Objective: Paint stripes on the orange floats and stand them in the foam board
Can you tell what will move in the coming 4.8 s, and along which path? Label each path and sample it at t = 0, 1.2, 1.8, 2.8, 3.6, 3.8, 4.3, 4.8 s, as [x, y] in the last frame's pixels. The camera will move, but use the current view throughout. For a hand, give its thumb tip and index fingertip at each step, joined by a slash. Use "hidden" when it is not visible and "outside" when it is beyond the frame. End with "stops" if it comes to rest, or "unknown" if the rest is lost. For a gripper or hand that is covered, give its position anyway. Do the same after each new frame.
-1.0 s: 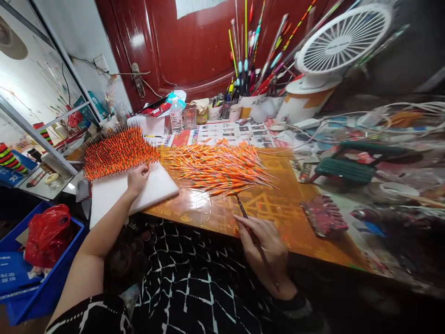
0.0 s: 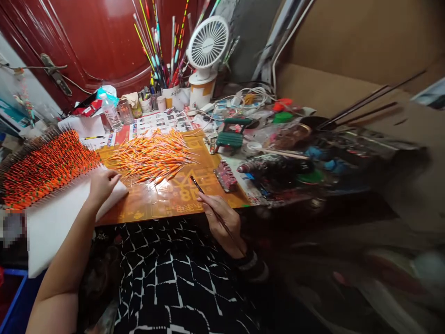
thin dark paintbrush: [214, 212] [250, 207] [241, 208] [229, 206] [217, 212] [216, 212] [210, 214] [207, 215]
left hand: [119, 176]/[119, 179] [218, 171]/[211, 174] [218, 171]/[210, 177] [223, 171]/[207, 175] [222, 172]/[206, 175] [222, 172]/[206, 175] stops
right hand: [204, 206]/[197, 196] [242, 204]/[236, 194] [234, 202]/[228, 190] [224, 207]/[218, 197] [212, 208]/[212, 194] [211, 209]/[210, 194] [206, 210]/[200, 196] [204, 212]/[197, 198]

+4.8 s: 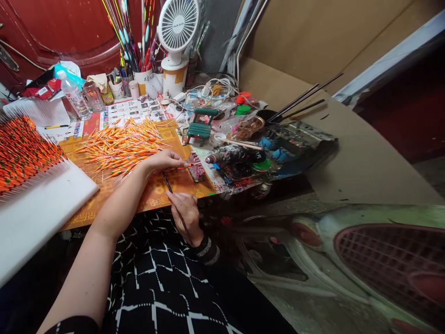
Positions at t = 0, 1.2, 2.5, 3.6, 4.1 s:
thin dark paintbrush: [177, 208] [206, 189] [151, 216] [225, 190] [321, 189]
orange fishing float: [184, 164] [179, 171] [40, 187] hidden hidden
orange fishing float: hidden hidden hidden [135, 143] [151, 127]
left hand: [192, 168]/[177, 169] [178, 173]/[168, 176] [46, 187]/[48, 187] [139, 146]/[140, 149] [156, 129]/[156, 131]
right hand: [174, 205]/[167, 192] [199, 177]/[195, 166] [138, 209]/[133, 205] [216, 186]/[211, 178] [284, 170]/[266, 170]

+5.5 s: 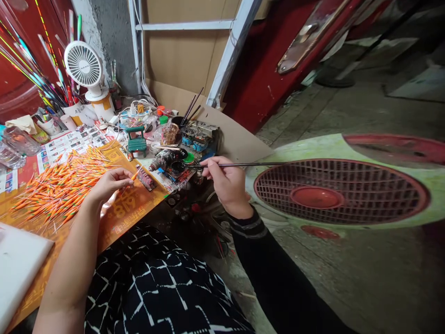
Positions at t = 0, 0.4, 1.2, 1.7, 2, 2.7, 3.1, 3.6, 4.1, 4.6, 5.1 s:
thin dark paintbrush: [238, 164] [231, 165] [204, 192] [167, 206] [164, 208] [162, 210] [162, 210] [161, 210] [149, 225] [148, 225] [143, 228]
orange fishing float: [135, 175] [135, 180] [132, 183] [134, 182] [135, 182] [136, 182] [136, 181] [137, 182] [134, 184] stops
left hand: [134, 183]/[132, 181] [134, 185]/[130, 187] [135, 187]/[130, 192] [135, 186]/[130, 191] [137, 186]/[134, 191] [138, 185]/[134, 191] [138, 185]/[134, 191] [138, 184]/[133, 191] stops
right hand: [208, 161]/[199, 165] [207, 160]/[199, 164] [194, 186]/[186, 184] [163, 204]/[155, 201] [158, 204]/[151, 199] [155, 205]/[147, 201] [155, 205]/[147, 201] [156, 209]/[148, 202] [144, 220]/[136, 212] [144, 221]/[136, 211] [139, 225]/[129, 216]

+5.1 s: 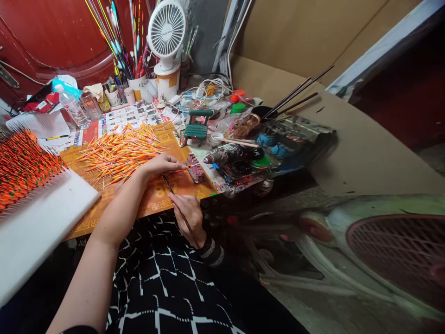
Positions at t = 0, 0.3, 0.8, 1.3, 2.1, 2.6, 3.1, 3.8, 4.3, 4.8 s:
thin dark paintbrush: [180, 210] [179, 211] [188, 211] [213, 186] [142, 232] [155, 221] [166, 216] [207, 199] [216, 200] [216, 200]
orange fishing float: [184, 166] [183, 166] [184, 166] [179, 174] [106, 210] [40, 197] hidden hidden hidden hidden
left hand: [190, 169]/[176, 173] [189, 168]/[176, 173] [191, 169]/[175, 172] [179, 179]/[169, 181] [109, 220]/[108, 220] [46, 199]/[48, 197] [45, 198]/[47, 198] [139, 152]/[138, 156] [183, 167]/[179, 165] [184, 167]/[177, 170]
right hand: [176, 206]/[170, 194] [175, 207]/[168, 195] [182, 208]/[177, 197] [203, 178]/[200, 168] [129, 224]/[122, 220] [142, 215]/[135, 211] [154, 209]/[147, 204] [201, 196]/[193, 189] [209, 198]/[203, 190] [208, 198]/[201, 189]

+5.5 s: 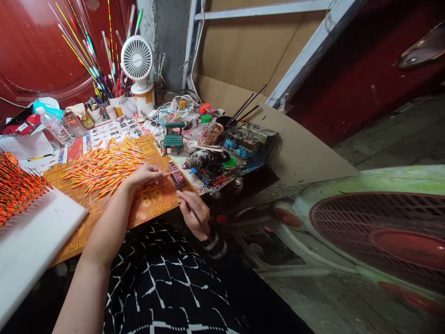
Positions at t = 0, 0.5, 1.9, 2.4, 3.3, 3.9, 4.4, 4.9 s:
thin dark paintbrush: [189, 205] [189, 205] [276, 176] [298, 173] [297, 179] [178, 213] [172, 214] [171, 213]
right hand: [183, 200]/[176, 192] [183, 200]/[175, 192] [244, 171]/[234, 171] [256, 164]/[245, 168] [259, 167]/[250, 169] [175, 213]/[167, 206] [169, 213]/[163, 202] [168, 213]/[162, 200]

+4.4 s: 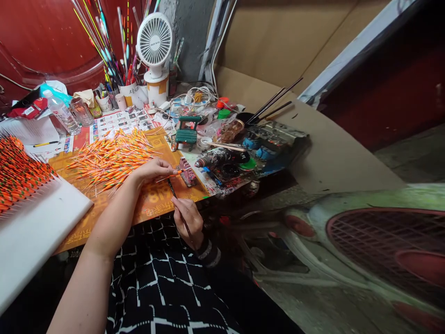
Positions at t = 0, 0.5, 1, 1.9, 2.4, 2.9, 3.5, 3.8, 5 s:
thin dark paintbrush: [180, 212] [179, 210] [179, 211] [172, 218] [175, 215] [193, 208] [191, 197] [169, 212] [155, 229]
orange fishing float: [176, 172] [176, 171] [176, 171] [175, 171] [176, 171] [175, 170] [160, 176] [140, 189] [27, 212]
left hand: [179, 173]/[170, 179] [180, 173]/[168, 178] [180, 173]/[169, 178] [179, 173]/[168, 178] [180, 172]/[167, 177] [181, 172]/[166, 176] [162, 176]/[159, 183] [150, 201]/[147, 199] [30, 213]/[33, 212]
right hand: [177, 211]/[172, 199] [176, 210]/[171, 197] [175, 209]/[171, 196] [169, 212]/[162, 201] [172, 211]/[167, 200] [187, 203]/[183, 192] [179, 183]/[173, 180] [151, 200]/[148, 200] [141, 220]/[133, 218]

